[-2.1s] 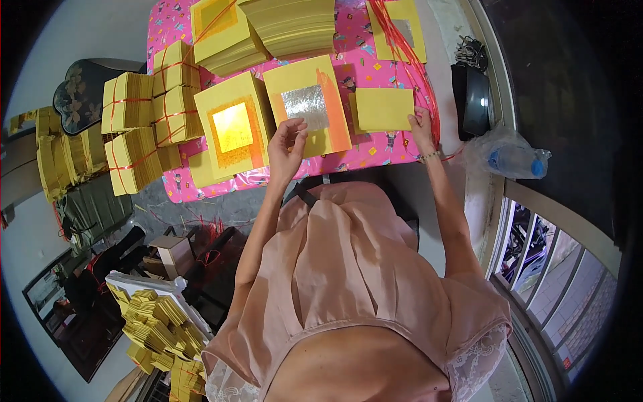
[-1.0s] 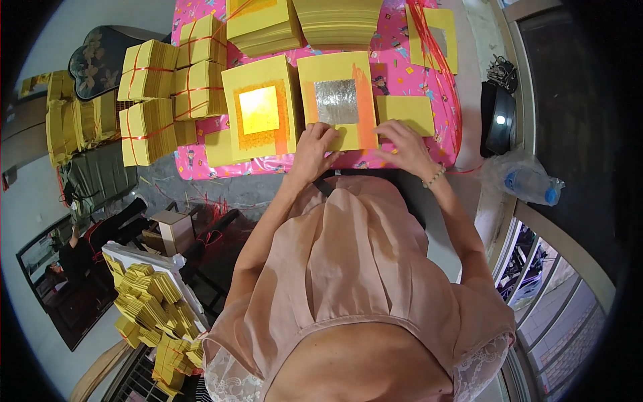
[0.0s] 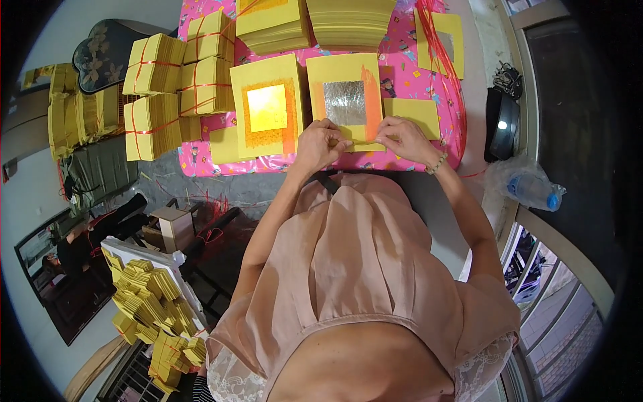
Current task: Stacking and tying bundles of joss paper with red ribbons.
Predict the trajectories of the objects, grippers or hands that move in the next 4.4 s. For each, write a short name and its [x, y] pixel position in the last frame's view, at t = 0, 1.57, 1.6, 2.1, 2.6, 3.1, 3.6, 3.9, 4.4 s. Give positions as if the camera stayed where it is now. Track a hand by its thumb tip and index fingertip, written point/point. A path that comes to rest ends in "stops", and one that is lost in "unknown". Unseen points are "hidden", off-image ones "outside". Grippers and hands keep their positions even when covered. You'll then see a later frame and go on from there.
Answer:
yellow joss paper sheet with silver foil: [345, 103] [343, 78] [343, 78] [342, 79] [341, 80] [340, 81] [338, 81] [343, 79] [343, 79]
left hand: [348, 146]/[344, 140] [364, 126]/[360, 93] [364, 125]/[360, 92] [365, 124]/[361, 90] [366, 121]/[359, 89] [365, 124]/[355, 93] stops
right hand: [379, 141]/[382, 140] [366, 67]/[368, 59] [366, 66]/[367, 57] [346, 68]/[344, 51] [343, 70]/[339, 57] [341, 71]/[341, 58] [342, 70]/[341, 57] [362, 109]/[364, 103] [360, 104]/[364, 102]

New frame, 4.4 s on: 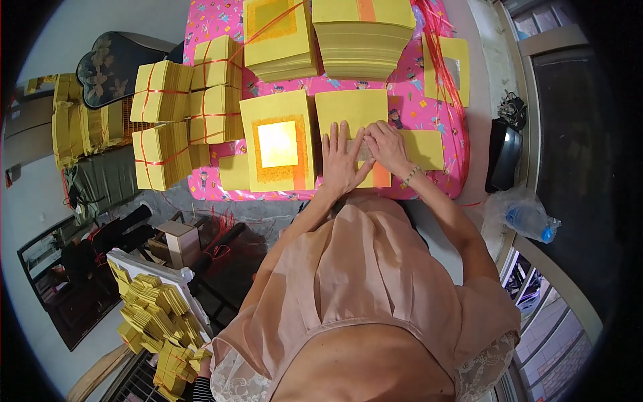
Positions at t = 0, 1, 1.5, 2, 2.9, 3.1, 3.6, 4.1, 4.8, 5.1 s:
yellow joss paper sheet with silver foil: [352, 113] [351, 112] [353, 113] [359, 111] [414, 144] [411, 146] [419, 153] stops
yellow joss paper sheet with silver foil: hidden hidden hidden [394, 197] [394, 197] [394, 197] [394, 197] [370, 185] [363, 182] [361, 182]
left hand: [374, 160]/[362, 129] [364, 163]/[342, 131] [355, 148]/[335, 137] [343, 126]/[347, 127] [352, 164]/[353, 153] [352, 172]/[351, 162] [357, 187]/[357, 170] [358, 182]/[356, 172] [358, 177]/[355, 173] [359, 176]/[355, 166]
right hand: [368, 137]/[371, 135] [365, 137]/[369, 129] [363, 134]/[366, 124] [378, 122]/[387, 101] [433, 148]/[434, 144] [430, 149]/[434, 147] [407, 162]/[413, 153] [382, 178]/[384, 172] stops

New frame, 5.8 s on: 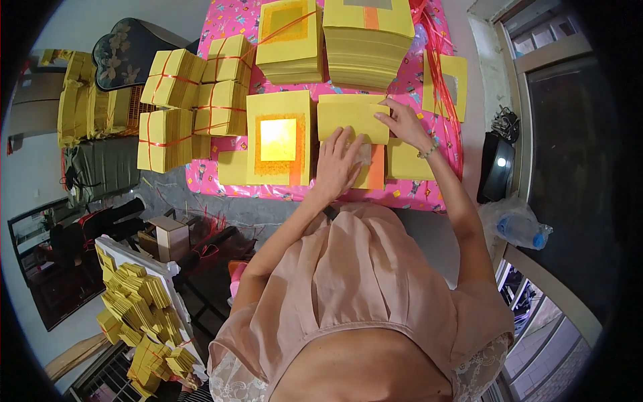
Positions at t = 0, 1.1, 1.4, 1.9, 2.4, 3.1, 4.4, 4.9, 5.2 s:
yellow joss paper sheet with silver foil: [353, 119] [347, 109] [348, 108] [350, 107] [352, 110] [353, 114] [421, 154] [414, 159] [414, 160]
left hand: [358, 164]/[362, 136] [365, 160]/[364, 129] [365, 164]/[362, 134] [365, 165]/[360, 136] [365, 164]/[361, 134] [355, 161]/[342, 133] [390, 158]/[382, 146] [359, 171]/[358, 161] [356, 172]/[357, 163]
right hand: [376, 117]/[380, 110] [349, 106]/[349, 95] [350, 108]/[350, 97] [360, 136]/[363, 129] [366, 143]/[371, 140] [361, 141]/[369, 137] [425, 153]/[430, 141] [423, 160]/[431, 150] [423, 159]/[431, 150]

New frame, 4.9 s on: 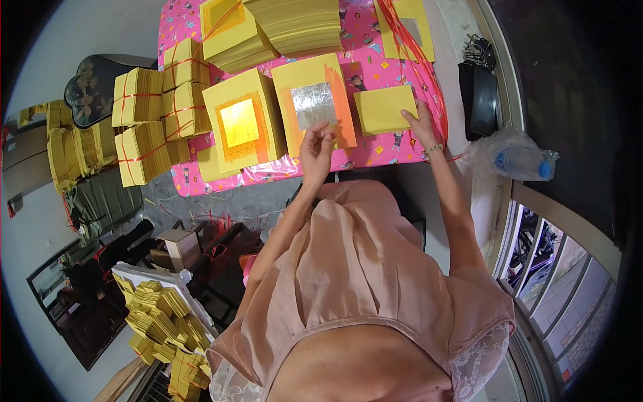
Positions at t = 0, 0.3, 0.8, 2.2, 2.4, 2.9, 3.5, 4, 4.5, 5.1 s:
yellow joss paper sheet with silver foil: [386, 109] [386, 109] [371, 103] stops
yellow joss paper sheet with silver foil: [313, 105] [313, 105] [313, 105] [313, 106] [312, 105] [307, 94] [307, 82] stops
left hand: [329, 134]/[327, 124] [325, 136]/[325, 126] [324, 156]/[319, 138] [324, 146]/[318, 145] [322, 145]/[317, 144] [325, 134]/[318, 114] [334, 127]/[326, 95] [335, 123]/[325, 93] [334, 125]/[319, 96] [333, 125]/[318, 97]
right hand: [401, 110]/[408, 99] [401, 110]/[409, 99] [381, 117]/[385, 101] [349, 137]/[351, 136] [348, 137]/[352, 134] [343, 103]/[350, 101] [320, 63]/[324, 52] [307, 73]/[308, 61] [309, 72]/[308, 61] [319, 90]/[319, 82]

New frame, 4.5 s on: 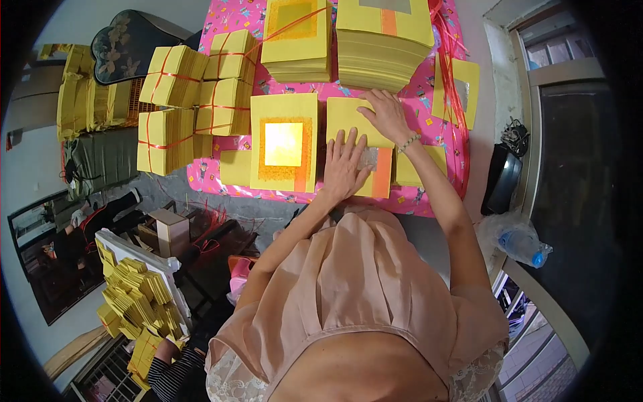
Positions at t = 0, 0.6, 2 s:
left hand: [370, 168]/[365, 137] [369, 168]/[363, 137] [362, 166]/[345, 137]
right hand: [360, 110]/[363, 98] [368, 133]/[370, 126] [374, 146]/[374, 132]

